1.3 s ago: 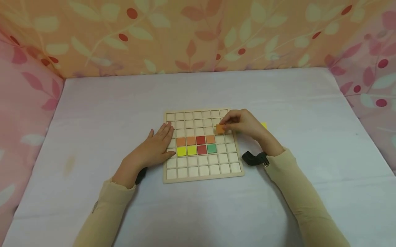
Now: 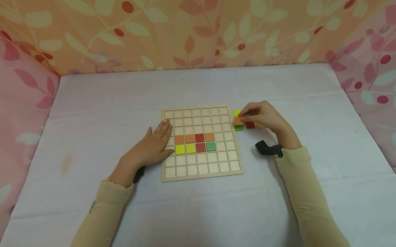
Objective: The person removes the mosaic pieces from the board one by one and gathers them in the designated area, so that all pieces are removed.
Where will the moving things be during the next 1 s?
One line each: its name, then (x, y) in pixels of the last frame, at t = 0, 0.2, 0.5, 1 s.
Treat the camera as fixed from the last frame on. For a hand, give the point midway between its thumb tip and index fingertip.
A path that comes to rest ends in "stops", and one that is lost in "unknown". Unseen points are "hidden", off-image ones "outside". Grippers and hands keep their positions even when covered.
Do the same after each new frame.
orange square tile: (238, 121) (243, 119) (250, 118) hidden
right hand: (240, 118) (244, 117) (252, 116) unknown

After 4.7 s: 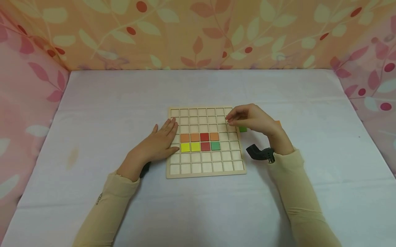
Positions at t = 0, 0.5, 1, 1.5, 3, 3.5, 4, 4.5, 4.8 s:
orange square tile: (185, 138) (185, 138) (185, 138) (185, 138) (185, 138) (188, 138) (196, 137) (209, 136) (216, 136)
right hand: (228, 122) (208, 130) (193, 135) (185, 136) (184, 136) (188, 135) (197, 134) (209, 133) (218, 133)

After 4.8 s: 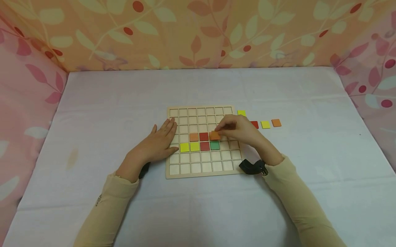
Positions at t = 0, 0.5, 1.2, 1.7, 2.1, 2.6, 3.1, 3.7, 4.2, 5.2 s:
orange square tile: (215, 136) (227, 137) (239, 139) (245, 140) stops
right hand: (217, 132) (228, 134) (240, 136) (246, 137) (248, 137) (246, 138) (246, 138) (246, 138) (247, 137) (222, 132)

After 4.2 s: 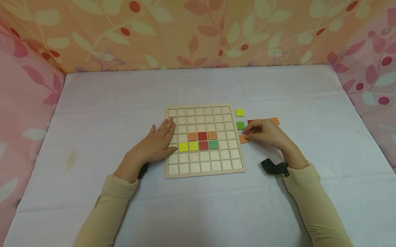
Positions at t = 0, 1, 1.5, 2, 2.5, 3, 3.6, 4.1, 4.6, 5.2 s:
right hand: (245, 136) (220, 131) (208, 132) (197, 135) (193, 135) stops

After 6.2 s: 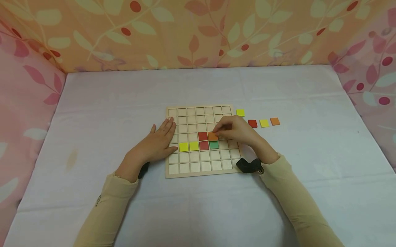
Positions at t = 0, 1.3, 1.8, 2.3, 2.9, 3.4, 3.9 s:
orange square tile: (213, 137) (235, 137) (242, 136) (250, 136) (255, 136) stops
right hand: (214, 134) (237, 134) (244, 133) (252, 132) (257, 133) stops

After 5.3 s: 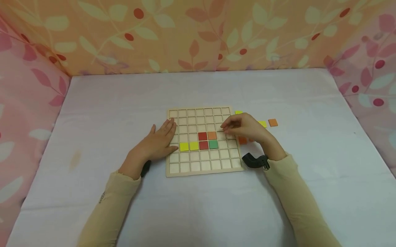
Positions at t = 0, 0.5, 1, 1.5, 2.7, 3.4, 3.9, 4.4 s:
red square tile: (202, 137) (202, 137) (202, 137) (203, 134) (203, 134) (204, 133) (210, 134) (220, 136)
right hand: (223, 131) (207, 128) (204, 131) (202, 133) (202, 132) (204, 131) (210, 131) (221, 133)

